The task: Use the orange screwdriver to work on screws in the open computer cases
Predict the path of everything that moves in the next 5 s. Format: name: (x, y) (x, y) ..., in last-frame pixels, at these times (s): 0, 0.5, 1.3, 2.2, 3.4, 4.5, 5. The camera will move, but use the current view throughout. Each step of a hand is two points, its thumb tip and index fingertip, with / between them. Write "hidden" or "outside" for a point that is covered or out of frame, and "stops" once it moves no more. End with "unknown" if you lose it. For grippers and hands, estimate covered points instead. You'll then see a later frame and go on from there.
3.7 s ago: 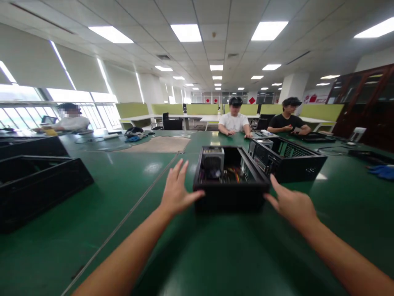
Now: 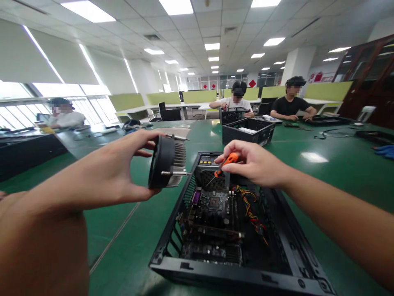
open black computer case with mesh panel: (234, 226) (234, 226) (234, 226) (234, 222) (237, 224) (261, 211) (241, 206)
CPU cooler with black fan: (168, 162) (194, 178) (216, 195) (61, 219) stops
orange screwdriver: (225, 165) (229, 143) (236, 173) (229, 182) (204, 178) hidden hidden
left hand: (162, 188)/(167, 136) (177, 202)/(198, 159) (205, 198)/(217, 176) (168, 285)/(175, 238) (166, 289)/(175, 240) (210, 228)/(204, 236) (335, 262)/(334, 271)
right hand: (222, 171)/(223, 162) (221, 152)/(222, 145) (237, 178)/(226, 166) (226, 186)/(222, 180) (202, 178)/(195, 174) unknown

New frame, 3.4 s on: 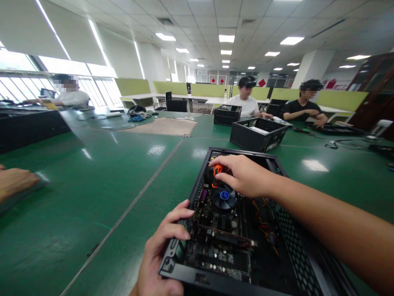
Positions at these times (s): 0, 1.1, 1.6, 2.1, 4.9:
open black computer case with mesh panel: (243, 226) (271, 216) (253, 212) (89, 189) (89, 189)
orange screwdriver: (217, 174) hidden hidden (260, 229) (253, 227)
left hand: outside/(187, 241) (223, 231)/(217, 239) (381, 292)/outside (252, 206)/(240, 216) unknown

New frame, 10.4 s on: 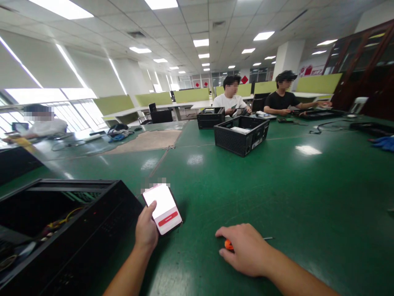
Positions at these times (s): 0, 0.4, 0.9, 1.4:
left hand: (157, 201)/(161, 199) (154, 200)/(160, 200) (172, 207)/(158, 197) (153, 200)/(154, 196)

